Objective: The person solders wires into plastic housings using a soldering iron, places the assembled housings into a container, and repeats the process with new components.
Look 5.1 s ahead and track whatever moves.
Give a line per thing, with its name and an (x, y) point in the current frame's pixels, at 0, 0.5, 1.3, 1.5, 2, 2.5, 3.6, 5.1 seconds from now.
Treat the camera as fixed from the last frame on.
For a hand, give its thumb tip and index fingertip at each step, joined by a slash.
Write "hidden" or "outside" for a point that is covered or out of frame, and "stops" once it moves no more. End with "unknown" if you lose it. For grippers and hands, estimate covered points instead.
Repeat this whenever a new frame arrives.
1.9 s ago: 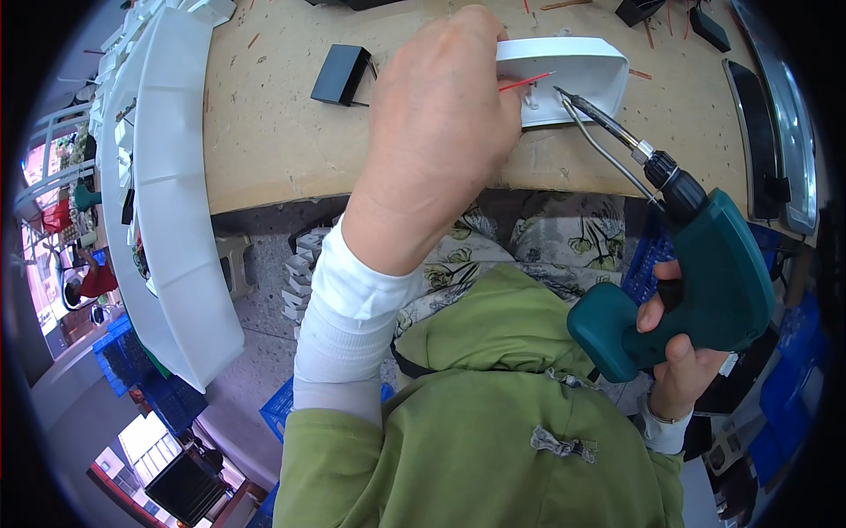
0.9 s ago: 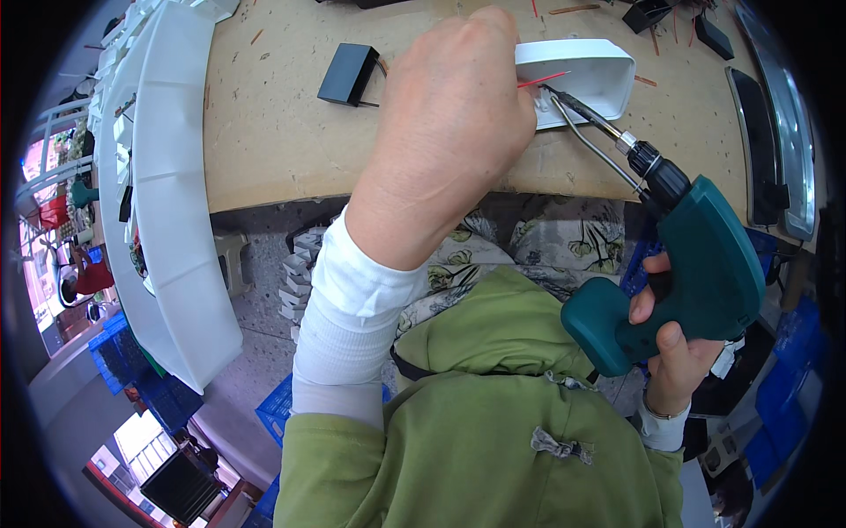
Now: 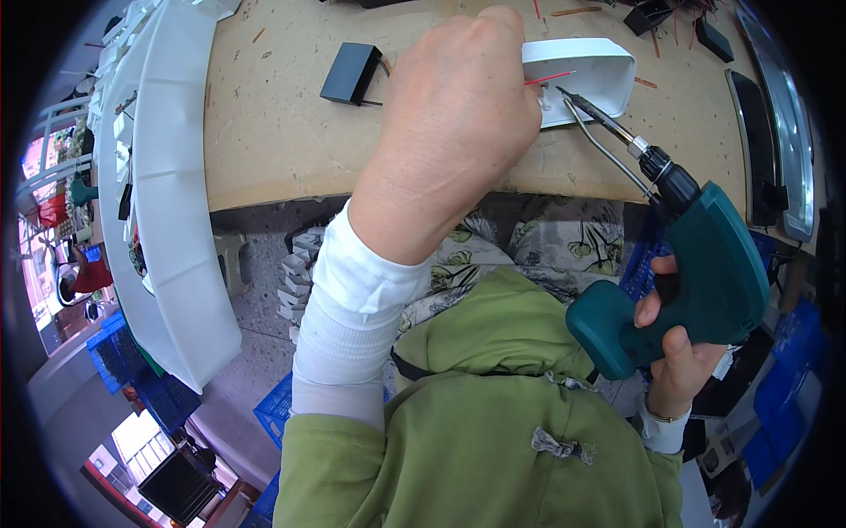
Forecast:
teal soldering gun: (702, 255) (707, 260) (755, 280) (756, 281) (756, 280) hidden (727, 277) (710, 240)
left hand: (525, 71)/(506, 56) (526, 70)/(503, 55) (524, 65)/(508, 48) (516, 70)/(501, 52) (523, 74)/(508, 49) (521, 109)/(536, 70) (532, 77)/(532, 60) unknown
right hand: (680, 329)/(695, 244) (685, 337)/(700, 247) (725, 364)/(735, 265) stops

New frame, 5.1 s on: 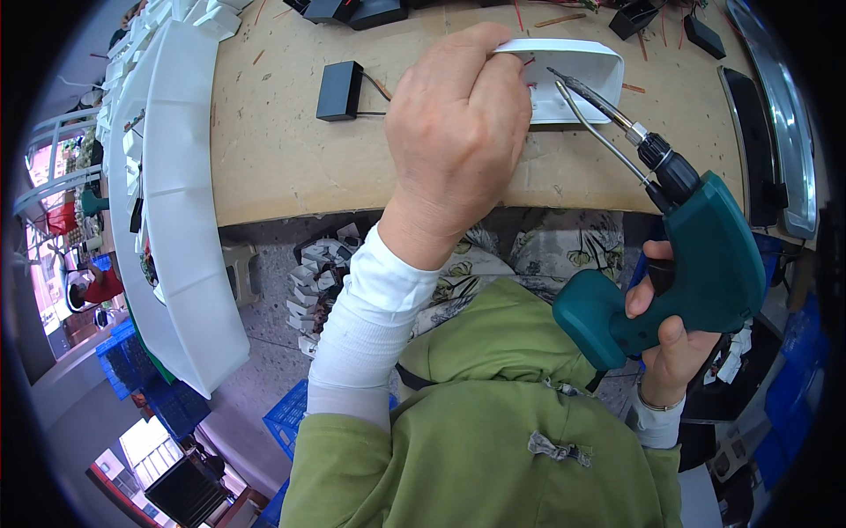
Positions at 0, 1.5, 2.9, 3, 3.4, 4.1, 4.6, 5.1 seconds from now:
teal soldering gun: (701, 244) (698, 225) (703, 231) (702, 232) (726, 269) (733, 166) (705, 144) (775, 245)
black module with circuit board and red wires: hidden hidden hidden (339, 92) (338, 93) (338, 94) (342, 91) (354, 83)
right hand: (674, 321)/(692, 226) (671, 305)/(690, 210) (666, 312)/(688, 223) (666, 315)/(685, 226) (684, 354)/(705, 247) (760, 227)/(700, 124) (738, 181)/(663, 94) (755, 341)/(762, 227)

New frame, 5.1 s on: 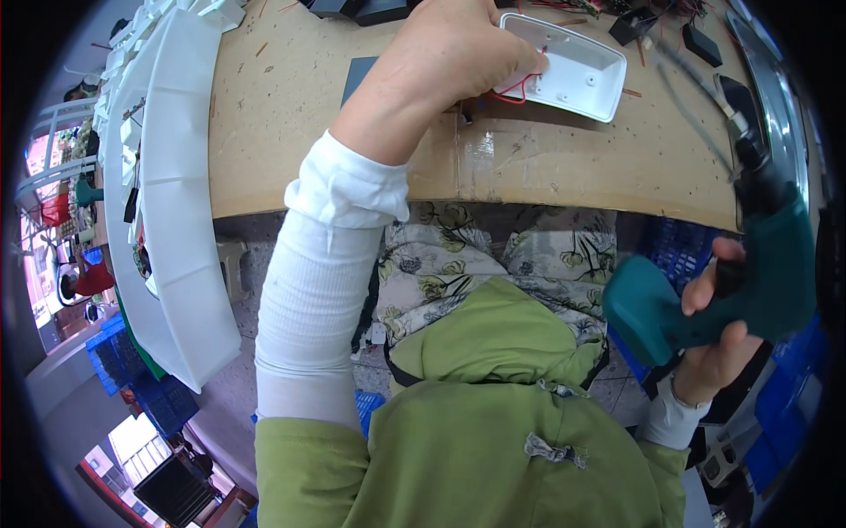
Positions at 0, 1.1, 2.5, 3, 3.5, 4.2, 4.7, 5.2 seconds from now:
teal soldering gun: (767, 244) (731, 186) (777, 248) (786, 258) (780, 227) (793, 232) (793, 235) (794, 222)
white plastic housing: (560, 69) (566, 67) (567, 67) (546, 29) hidden hidden hidden hidden
left hand: (541, 56)/(513, 50) (540, 54)/(505, 52) (543, 56)/(505, 48) (509, 22)/(488, 20) (60, 113)/(69, 111) unknown
right hand: (747, 336)/(754, 228) (699, 270)/(722, 187) (751, 337)/(763, 234) (758, 334)/(774, 249) (756, 300)/(764, 221) (767, 310)/(778, 220) (768, 315)/(778, 228) (775, 299)/(780, 217)

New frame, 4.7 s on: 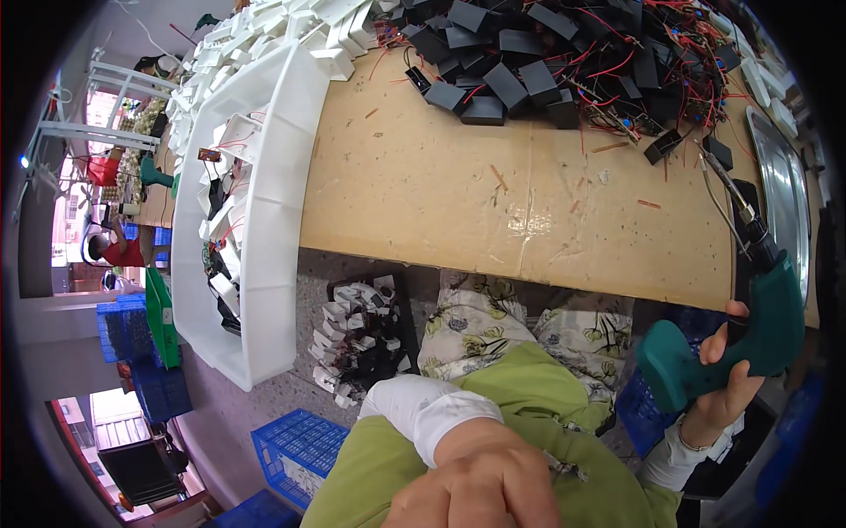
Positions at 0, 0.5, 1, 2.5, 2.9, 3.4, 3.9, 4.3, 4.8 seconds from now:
teal soldering gun: (769, 304) (771, 293) (770, 256) (778, 283) (778, 301) (781, 320) (780, 323) (780, 323) (781, 313)
white plastic housing: hidden hidden hidden (413, 117) (469, 153) (596, 216) stops
left hand: outside (448, 118)/(438, 95) (358, 31)/(349, 31) (393, 120)/(386, 78) (441, 151)/(454, 113) (553, 164)/(555, 136) (465, 48)/(460, 45) outside outside
right hand: (743, 368)/(759, 300) (749, 356)/(762, 291) (753, 315)/(759, 261) (757, 345)/(764, 284) (755, 364)/(766, 299) (755, 380)/(771, 315) (755, 377)/(771, 315) (756, 374)/(774, 313) (756, 371)/(774, 302)

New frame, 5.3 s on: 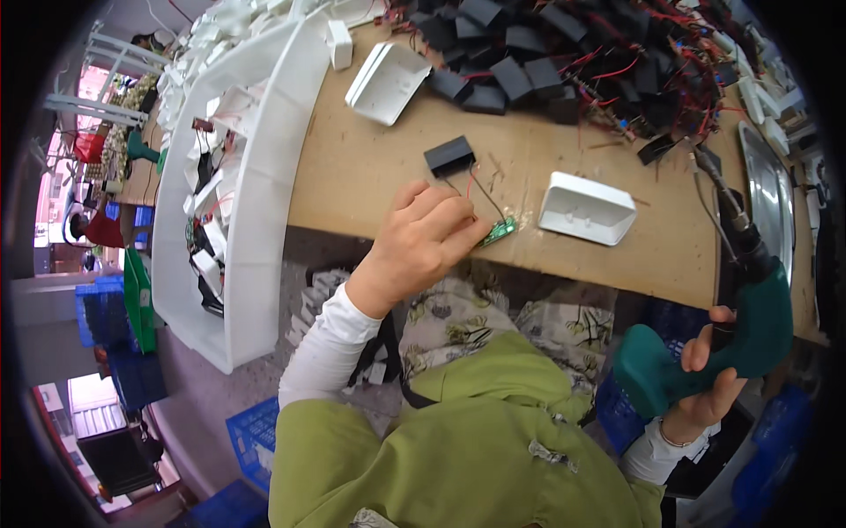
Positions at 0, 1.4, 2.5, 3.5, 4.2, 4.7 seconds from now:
teal soldering gun: (756, 310) (562, 215) (563, 214) (574, 239) (634, 236) (723, 285)
black module with circuit board and red wires: (449, 157) (448, 179) (451, 186) hidden hidden (415, 185)
left hand: (462, 233)/(481, 220) (406, 211)/(429, 186) (427, 255)/(435, 208) (484, 231)/(479, 196) (472, 193)/(474, 180) (500, 260)/(511, 255)
right hand: (732, 375)/(742, 302) (583, 288)/(527, 184) (574, 293)/(533, 179) (549, 316)/(563, 213) (611, 320)/(609, 210) (700, 350)/(691, 266)

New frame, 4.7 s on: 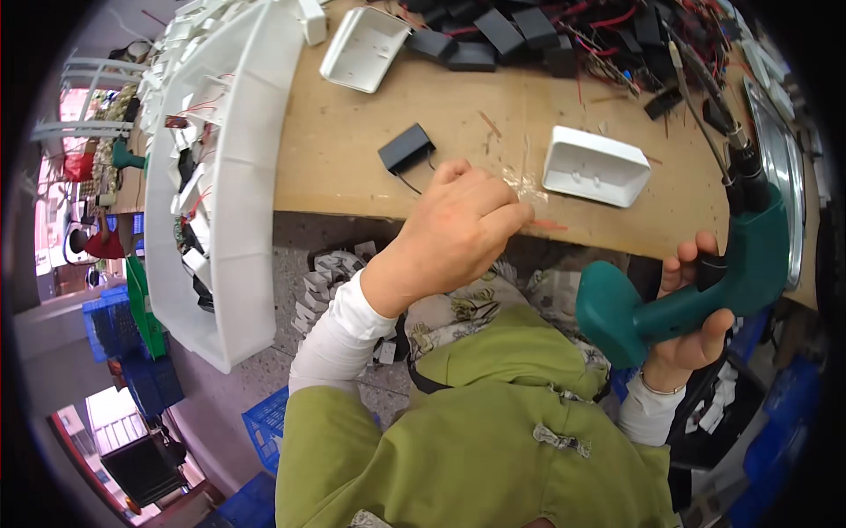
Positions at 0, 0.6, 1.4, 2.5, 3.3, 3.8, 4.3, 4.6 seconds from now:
teal soldering gun: (751, 251) (740, 248) (710, 229) (784, 301) (754, 214) (748, 262) (756, 113) hidden
black module with circuit board and red wires: (406, 149) (411, 158) (413, 161) (429, 131) (397, 149) stops
left hand: (507, 225)/(519, 219) (539, 229)/(547, 220) (543, 217)/(549, 210) (539, 142)/(534, 129) (701, 345)/(694, 272) (699, 346)/(706, 295) (747, 306)/(763, 159) (813, 206)/(771, 82)
right hand: (729, 323)/(715, 228) (726, 320)/(710, 231) (708, 278)/(693, 199) (763, 341)/(758, 270) (714, 399)/(733, 330) unknown

